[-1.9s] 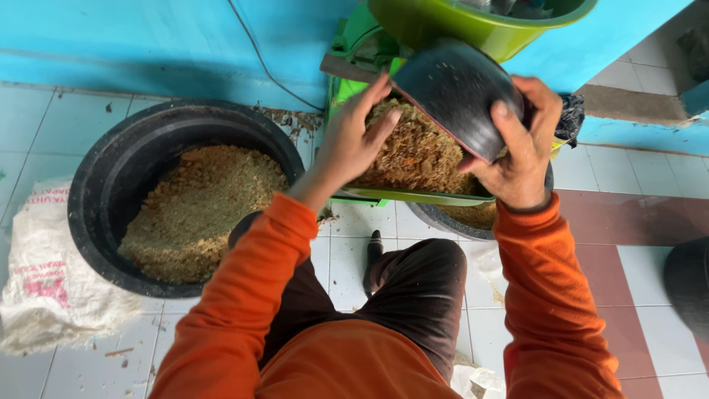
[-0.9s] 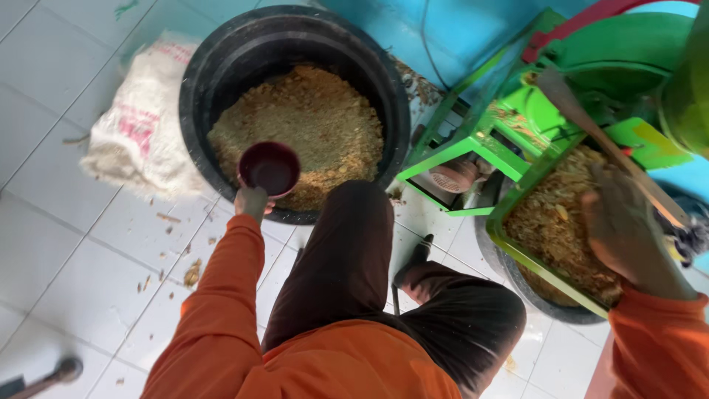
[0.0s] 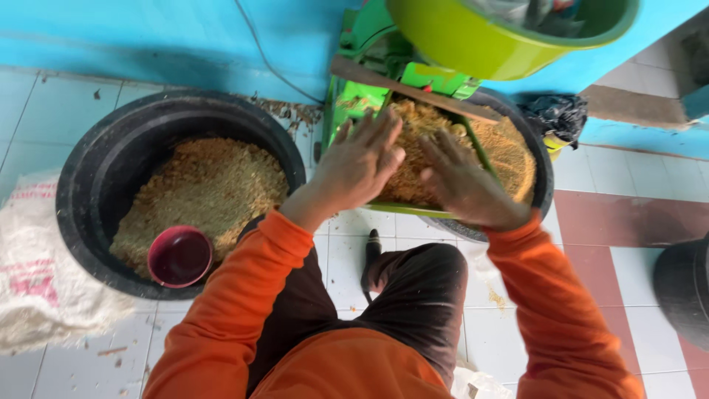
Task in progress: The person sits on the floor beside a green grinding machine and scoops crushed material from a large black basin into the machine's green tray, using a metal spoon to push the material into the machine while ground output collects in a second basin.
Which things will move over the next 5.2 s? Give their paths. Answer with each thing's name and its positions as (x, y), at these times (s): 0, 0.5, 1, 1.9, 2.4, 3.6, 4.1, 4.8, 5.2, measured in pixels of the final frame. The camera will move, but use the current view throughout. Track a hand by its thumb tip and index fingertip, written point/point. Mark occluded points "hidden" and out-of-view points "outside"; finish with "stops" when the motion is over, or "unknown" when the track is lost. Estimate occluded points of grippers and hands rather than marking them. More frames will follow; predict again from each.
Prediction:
long flat brown spatula: (415, 93) (415, 93) (415, 93) (474, 118) (510, 121) (492, 106) (491, 119) (499, 115) (479, 121)
left hand: (395, 155)/(394, 118) (396, 166)/(391, 142) (368, 59)/(419, 71) (380, 78)/(371, 77) (402, 82)/(384, 120) (404, 103)/(394, 109) (399, 103)/(385, 130) (395, 112)/(386, 111) (391, 120)/(386, 109)
right hand: (421, 179)/(415, 141) (473, 104)/(470, 85) (456, 130)/(426, 94) (526, 137)/(541, 139) (566, 128)/(601, 135) (528, 81)/(560, 83) (503, 109)/(540, 104) (531, 108)/(564, 98) (506, 120)/(549, 106)

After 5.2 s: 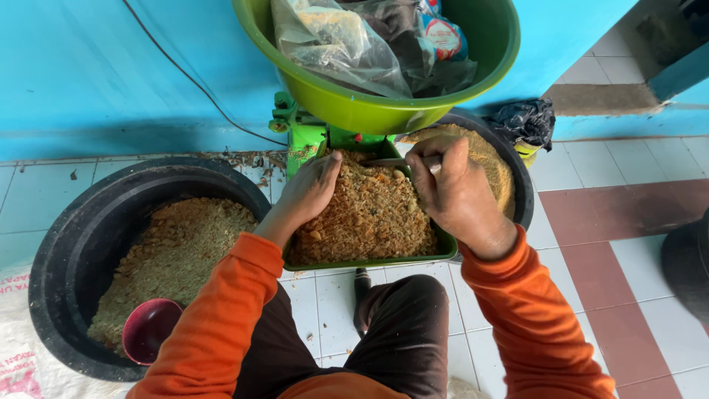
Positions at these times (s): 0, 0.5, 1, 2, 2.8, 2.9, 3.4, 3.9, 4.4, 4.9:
long flat brown spatula: (401, 162) (419, 159) (418, 155) (386, 151) (396, 158) (414, 168) (399, 172) (419, 158) (400, 178) (431, 171)
left hand: (337, 164)/(335, 152) (331, 160)/(330, 169) (327, 176)/(335, 155) (325, 178)/(329, 157) (328, 177)/(330, 163) (326, 177)/(327, 168) (327, 177)/(332, 168) (331, 179)/(340, 166) (326, 179)/(336, 167) (329, 177)/(332, 170)
right hand: (422, 160)/(455, 142) (428, 155)/(455, 145) (441, 156)/(469, 144) (406, 147)/(433, 137) (419, 161)/(441, 150) (429, 171)/(450, 168) (424, 193)/(444, 192) (444, 153)/(466, 144) (424, 204)/(444, 205) (472, 185)/(487, 188)

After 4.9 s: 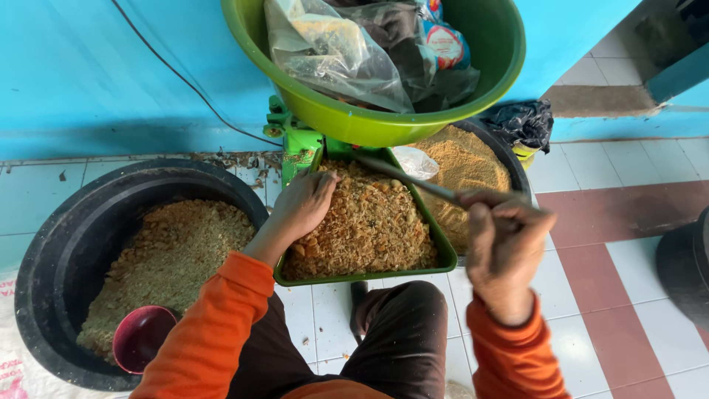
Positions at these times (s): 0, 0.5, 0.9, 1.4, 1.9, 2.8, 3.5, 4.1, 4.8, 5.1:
long flat brown spatula: (434, 190) (395, 180) (408, 195) (427, 204) (400, 190) (413, 206) (391, 200) (409, 195) (432, 203) (418, 185)
right hand: (477, 205)/(494, 210) (426, 187)/(452, 171) (434, 211)/(455, 213) (465, 222)/(490, 227) (428, 218)/(461, 212) (448, 227)/(467, 236) (429, 221)/(444, 221) (430, 209)/(448, 210) (475, 218)/(501, 213) (447, 179)/(471, 170)

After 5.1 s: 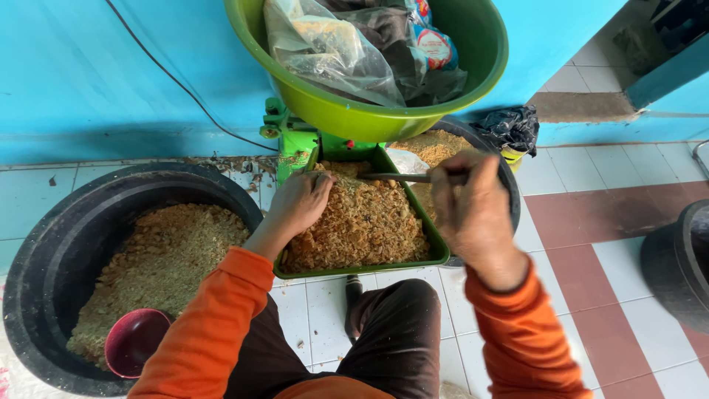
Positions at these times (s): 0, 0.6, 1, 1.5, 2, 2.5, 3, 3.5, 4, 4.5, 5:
long flat brown spatula: (412, 177) (391, 193) (429, 174) (406, 187) (407, 206) (421, 210) (398, 194) (413, 196) (397, 198) stops
left hand: (325, 184)/(330, 174) (326, 184)/(328, 179) (322, 187)/(328, 176) (321, 188)/(327, 179) (322, 187)/(326, 179) (327, 184)/(327, 180) (324, 184)/(327, 181) (322, 183)/(318, 191) (325, 182)/(319, 186) (322, 183)/(315, 191) (322, 183)/(315, 191)
right hand: (438, 172)/(461, 162) (408, 216)/(423, 212) (485, 154)/(522, 142) (433, 193)/(449, 187) (441, 231)/(458, 235) (443, 225)/(459, 224) (420, 218)/(427, 211) (456, 212)/(461, 205) (425, 223)/(430, 218) (413, 223)/(417, 217) (420, 225)/(426, 221)

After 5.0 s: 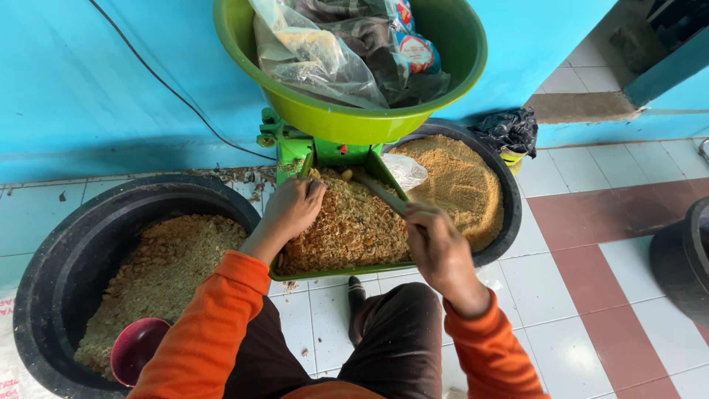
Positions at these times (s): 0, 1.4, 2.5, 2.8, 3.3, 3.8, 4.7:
long flat brown spatula: (389, 197) (417, 205) (398, 205) (406, 204) (392, 195) (388, 201) (394, 205)
right hand: (412, 225)/(416, 220) (462, 227)/(465, 219) (424, 223)/(431, 216) (431, 217)/(436, 214) (415, 216)/(420, 210) (411, 221)/(421, 213) (411, 227)/(413, 220)

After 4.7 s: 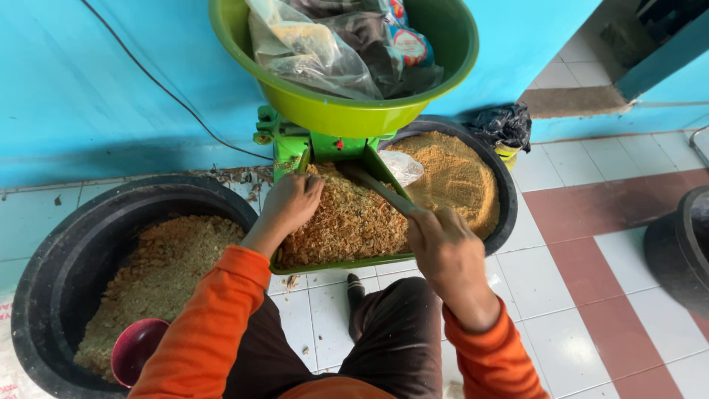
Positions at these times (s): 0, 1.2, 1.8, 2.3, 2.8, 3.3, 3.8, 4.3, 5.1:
long flat brown spatula: (391, 197) (393, 198) (420, 194) (408, 196) (381, 193) (386, 194) (386, 192) (386, 195) (425, 191)
left hand: (317, 185)/(306, 199) (320, 183)/(311, 197) (326, 185)/(331, 185) (324, 201)/(321, 183) (323, 208)/(323, 184) stops
right hand: (408, 219)/(410, 212) (416, 227)/(413, 209) (470, 230)/(467, 215) (427, 216)/(427, 205) (394, 210)/(394, 196) (402, 214)/(400, 198) (399, 209)/(403, 198) (403, 215)/(400, 201) (468, 203)/(461, 181)

